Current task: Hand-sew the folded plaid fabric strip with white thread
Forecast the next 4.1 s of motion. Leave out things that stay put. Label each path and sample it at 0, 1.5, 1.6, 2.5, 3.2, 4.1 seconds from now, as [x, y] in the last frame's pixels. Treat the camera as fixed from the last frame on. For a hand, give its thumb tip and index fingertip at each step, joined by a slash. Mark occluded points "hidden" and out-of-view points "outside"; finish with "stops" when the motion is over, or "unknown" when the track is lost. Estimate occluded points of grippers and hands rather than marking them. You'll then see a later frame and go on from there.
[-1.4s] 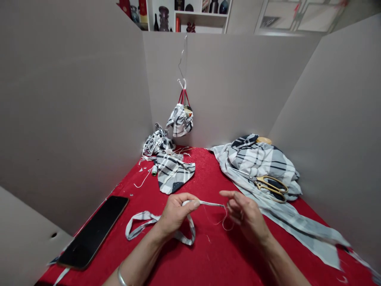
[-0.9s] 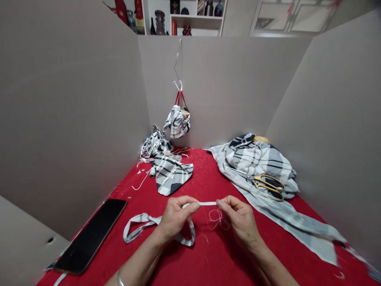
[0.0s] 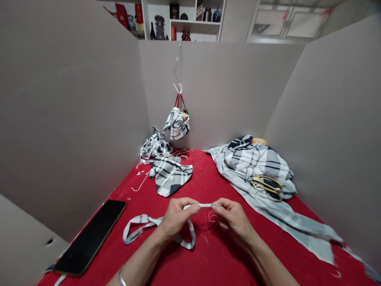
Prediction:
long narrow plaid fabric strip: [202, 206] [182, 213] [182, 214] [211, 196] stops
white sewing thread: [212, 218] [229, 221] [230, 222] [226, 218] stops
right hand: [213, 204]/[214, 210] [241, 194]/[241, 199] [242, 194]/[242, 200] [236, 193]/[239, 200] [232, 193]/[234, 199] [232, 195]/[234, 201]

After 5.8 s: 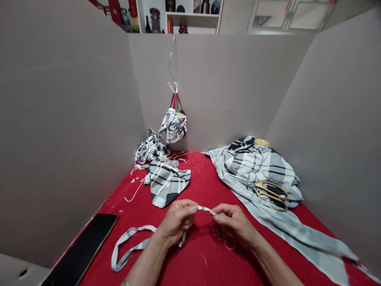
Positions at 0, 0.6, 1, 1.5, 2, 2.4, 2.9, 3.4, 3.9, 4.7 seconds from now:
long narrow plaid fabric strip: [201, 208] [203, 210] [205, 219] [170, 239] [216, 218] [206, 210] [205, 209] [204, 212] [206, 216] [206, 207]
white sewing thread: [223, 235] [225, 235] [226, 236] [227, 235] [227, 234] [225, 234] [225, 233] [224, 236] [223, 239] [223, 246]
left hand: [198, 206]/[197, 210] [197, 206]/[199, 210] [202, 205]/[210, 197] [212, 219]/[216, 221] [214, 217]/[211, 224] [203, 209]/[201, 216] [203, 207]/[200, 214] [203, 210]/[199, 217] [205, 216]/[204, 222] [205, 208]/[206, 214]
right hand: [214, 214]/[211, 215] [223, 212]/[227, 222] [227, 215]/[230, 225] [227, 213]/[231, 222] [224, 217]/[227, 224] [223, 207]/[217, 209] [224, 204]/[220, 208] [221, 207]/[226, 216] [210, 228]/[211, 226] [226, 206]/[223, 196]

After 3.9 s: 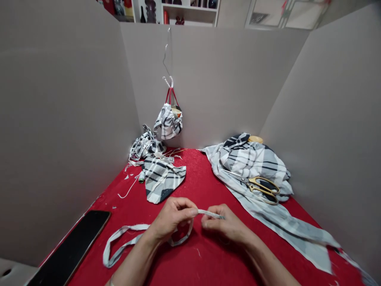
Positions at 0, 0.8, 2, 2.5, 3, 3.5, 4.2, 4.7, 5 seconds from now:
long narrow plaid fabric strip: [200, 211] [200, 203] [153, 205] [178, 197] [168, 206] [164, 205] [161, 202] stops
white sewing thread: [216, 233] [215, 240] [245, 226] [258, 227] [256, 226] [254, 233] [250, 228] [249, 226] [248, 224]
left hand: [199, 211]/[197, 217] [199, 203]/[199, 209] unknown
right hand: [204, 223]/[205, 221] [219, 201]/[217, 192] [264, 182]/[263, 187] [264, 184]/[265, 192] [261, 191]/[260, 198] [262, 193]/[261, 198] [254, 192]/[255, 198] [254, 191]/[255, 197] [256, 190]/[257, 195]

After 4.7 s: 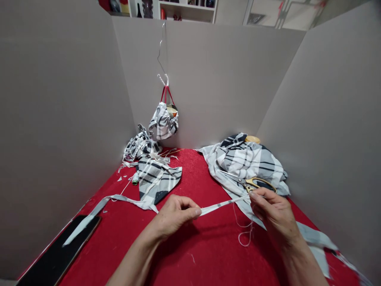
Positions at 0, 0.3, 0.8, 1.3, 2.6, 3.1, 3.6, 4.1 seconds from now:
long narrow plaid fabric strip: [154, 207] [153, 207] [153, 208] [151, 211] [147, 220] [147, 217] stops
left hand: [202, 211]/[200, 219] [200, 216]/[199, 221] [199, 214]/[196, 217] [197, 215]/[197, 214] [196, 212]/[193, 208] [195, 211]/[191, 204] [194, 210]/[193, 210] [193, 205]/[191, 213]

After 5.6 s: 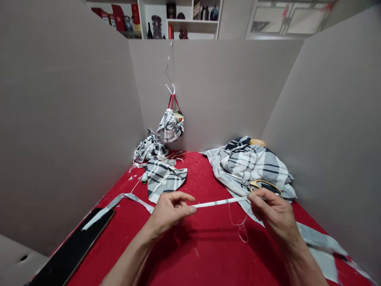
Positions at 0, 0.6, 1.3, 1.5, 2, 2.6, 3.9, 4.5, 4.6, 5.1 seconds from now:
long narrow plaid fabric strip: [151, 210] [156, 204] [159, 204] [160, 205] [160, 204] [155, 204] [140, 204] [145, 201] [145, 200] [188, 198]
white sewing thread: [241, 226] [240, 224] [241, 228] [241, 228] [241, 225] [239, 223] hidden [214, 242] [214, 244] [217, 234]
left hand: [194, 208]/[193, 203] [198, 212]/[199, 210] [196, 207]/[200, 212] [199, 209]/[200, 210] [197, 209]/[198, 210] [197, 213]/[195, 211] [188, 205]/[189, 209] [190, 201]/[191, 203] [189, 199]/[190, 201] [184, 196]/[184, 200]
right hand: [250, 195]/[250, 203] [244, 194]/[245, 201] [240, 194]/[241, 201] stops

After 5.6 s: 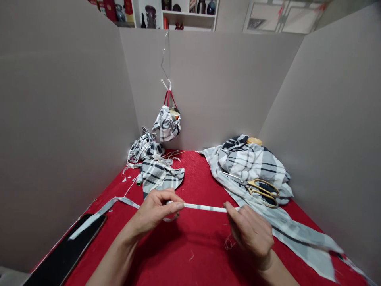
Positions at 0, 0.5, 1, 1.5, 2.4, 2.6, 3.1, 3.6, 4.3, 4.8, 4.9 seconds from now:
long narrow plaid fabric strip: [173, 218] [166, 220] [167, 222] [168, 211] [170, 215] [170, 215] [169, 223] [175, 223] [173, 235] [184, 240] [184, 237]
white sewing thread: [230, 241] [228, 240] [225, 246] [234, 229] [217, 258] [222, 254] [218, 243] [215, 239] [218, 247] stops
left hand: [185, 203]/[184, 210] [182, 201]/[178, 212] [186, 206]/[184, 209] [185, 225]/[186, 223] [203, 202]/[202, 200] [197, 200]/[196, 197] [179, 195]/[175, 201] [173, 197]/[173, 204] [179, 205]/[164, 208] [181, 216]/[164, 213] [181, 215]/[166, 211]
right hand: [232, 213]/[224, 204] [231, 214]/[225, 206] [225, 218]/[217, 210] [231, 196]/[232, 200] [215, 220]/[209, 241] [218, 224]/[218, 232] [220, 208]/[224, 218] [223, 208]/[226, 219] [220, 217]/[223, 229] stops

